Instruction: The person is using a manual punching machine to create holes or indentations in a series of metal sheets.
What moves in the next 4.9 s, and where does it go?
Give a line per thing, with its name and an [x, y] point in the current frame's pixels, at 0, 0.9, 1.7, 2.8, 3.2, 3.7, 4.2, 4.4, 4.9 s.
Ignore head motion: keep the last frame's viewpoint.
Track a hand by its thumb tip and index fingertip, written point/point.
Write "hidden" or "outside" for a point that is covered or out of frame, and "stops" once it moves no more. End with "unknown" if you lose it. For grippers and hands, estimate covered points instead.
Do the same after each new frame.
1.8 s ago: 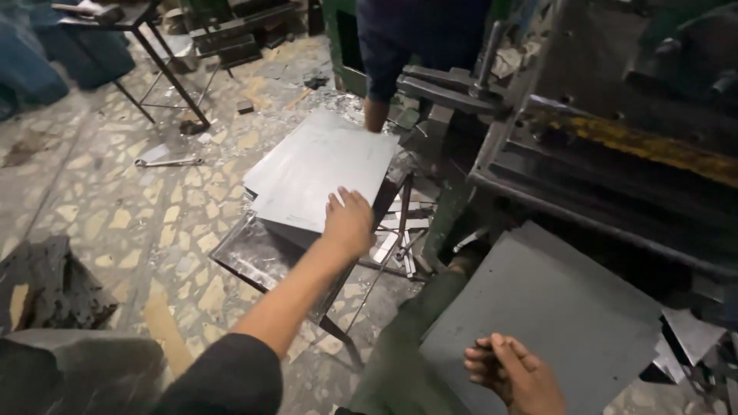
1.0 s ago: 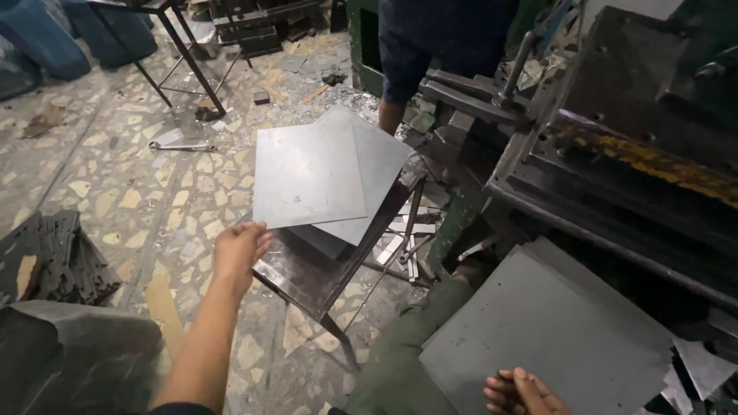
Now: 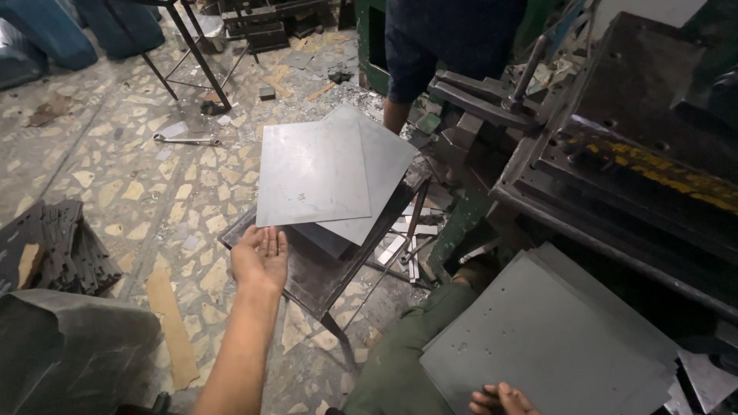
gray metal sheet: [314, 172] [337, 174] [324, 222] [624, 274] [633, 229] [630, 226] [657, 241] [645, 235] [664, 242]
left hand: [260, 234]/[255, 224] [289, 230]/[290, 241] [283, 259]/[293, 257] [550, 255]/[552, 260] [564, 224]/[566, 231] [566, 214]/[565, 225] [586, 225]/[586, 232] [572, 220]/[572, 227] [591, 226]/[590, 234]
right hand: [504, 385]/[491, 390] [495, 387]/[481, 390] [485, 388]/[475, 393] [642, 346]/[623, 342] [647, 263]/[638, 259] [649, 254]/[638, 253] [674, 268]/[664, 267] [659, 262]/[647, 260] [679, 269]/[666, 268]

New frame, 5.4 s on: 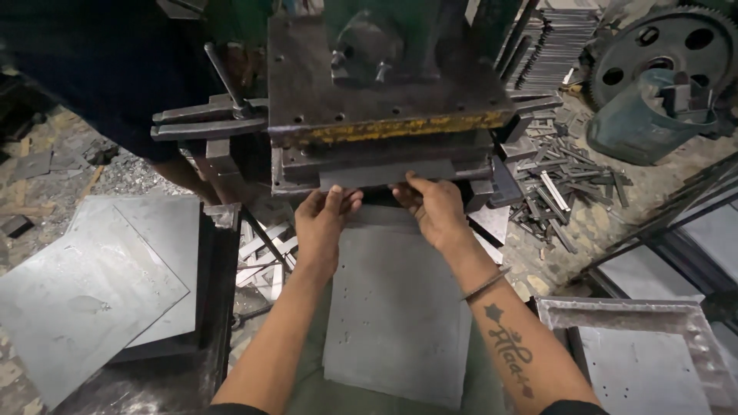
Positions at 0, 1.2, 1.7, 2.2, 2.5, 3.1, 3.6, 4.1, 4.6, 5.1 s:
gray metal sheet: [386, 172] [397, 318] stops
gray metal sheet: [85, 297] [85, 297] [64, 314] [175, 270] [249, 242] [378, 214] [373, 169] [378, 169] [383, 169] [384, 171]
left hand: [335, 186]/[344, 193] [274, 330]/[251, 296] [33, 402]/[38, 397] unknown
right hand: [411, 173]/[407, 181] [427, 401]/[420, 410] [414, 366]/[406, 382] [389, 391]/[378, 381] [391, 360]/[380, 339] [426, 276]/[412, 270] [413, 182]/[407, 182] [419, 178]/[413, 180] [423, 177]/[418, 180] [423, 173]/[418, 178]

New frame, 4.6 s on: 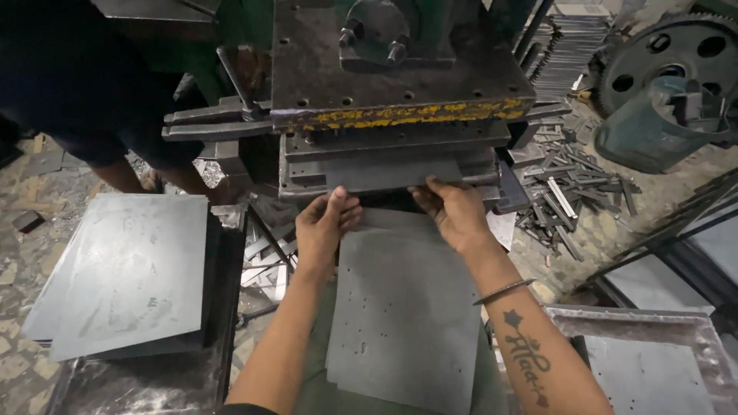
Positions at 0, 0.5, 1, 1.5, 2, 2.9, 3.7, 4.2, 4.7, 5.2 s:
gray metal sheet: [393, 169] [394, 172] [395, 177] [409, 309] [407, 320] stops
gray metal sheet: [136, 271] [136, 271] [136, 271] [136, 271] [141, 269] hidden [387, 179] [388, 172] [395, 170] [395, 171]
left hand: [339, 190]/[349, 197] [339, 187]/[348, 198] [339, 194]/[345, 197] [346, 388]/[340, 389] [235, 295]/[193, 266] unknown
right hand: [433, 178]/[428, 182] [433, 175]/[427, 180] [436, 183]/[429, 187] [452, 384]/[447, 389] [444, 367]/[436, 385] [394, 383]/[385, 381] [425, 199]/[417, 200] [422, 184]/[417, 187] [431, 183]/[424, 185] [430, 182]/[423, 186]

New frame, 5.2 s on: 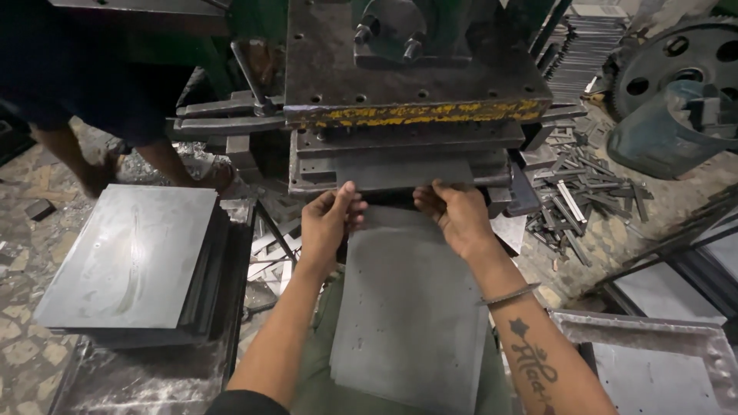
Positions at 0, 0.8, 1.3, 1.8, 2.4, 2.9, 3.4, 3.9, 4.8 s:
gray metal sheet: [404, 168] [404, 171] [411, 242] [409, 316] stops
gray metal sheet: [129, 254] [129, 254] [129, 254] [129, 254] [156, 294] [189, 311] [374, 243] [380, 181] [396, 177]
left hand: [349, 185]/[357, 199] [349, 179]/[356, 192] [351, 318]/[357, 310] [326, 328]/[311, 324] [212, 366]/[198, 320] outside [317, 273]/[330, 261] [328, 192]/[339, 196] [346, 185]/[355, 192]
right hand: [438, 180]/[431, 184] [440, 178]/[433, 183] [456, 325]/[438, 332] [440, 401]/outside [418, 384]/[412, 397] [408, 373]/[401, 386] [428, 300]/[421, 288] [418, 193]/[413, 192] [433, 182]/[427, 184]

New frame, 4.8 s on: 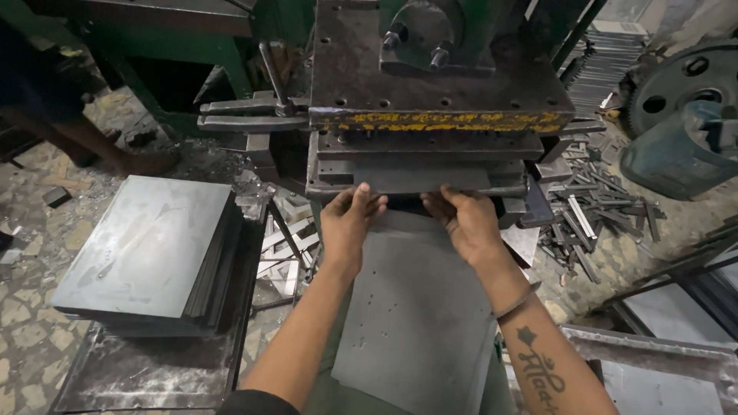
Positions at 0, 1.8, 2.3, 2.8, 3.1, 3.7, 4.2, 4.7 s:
gray metal sheet: [421, 176] [407, 316] stops
gray metal sheet: [145, 244] [145, 244] [136, 264] [133, 267] [320, 273] [411, 197] [407, 174] [421, 178]
left hand: [364, 185]/[371, 192] [254, 249]/[245, 242] [199, 333]/[169, 289] [28, 323]/[22, 312] [230, 330]/[246, 309] [347, 219]/[357, 222] [350, 182]/[357, 192] [365, 184]/[370, 192]

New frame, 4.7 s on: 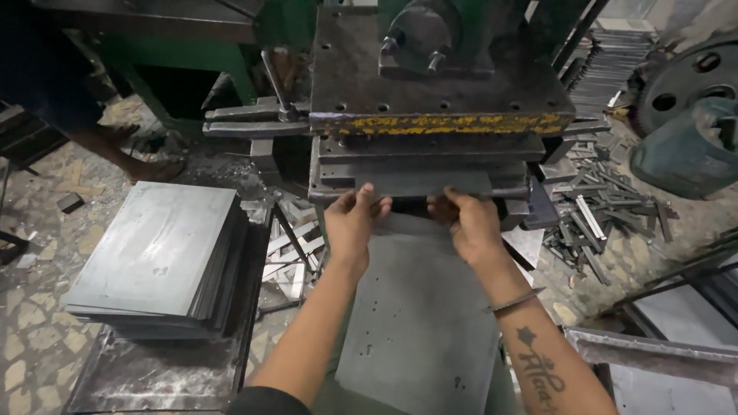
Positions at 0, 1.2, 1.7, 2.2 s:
gray metal sheet: [423, 180] [420, 176] [430, 281] [418, 320]
left hand: [366, 186]/[372, 194] [365, 179]/[375, 187] [364, 360]/[372, 361] [244, 242]/[232, 228]
right hand: [451, 188]/[446, 190] [450, 183]/[445, 185] [460, 379]/[458, 365] [447, 383]/[438, 397]

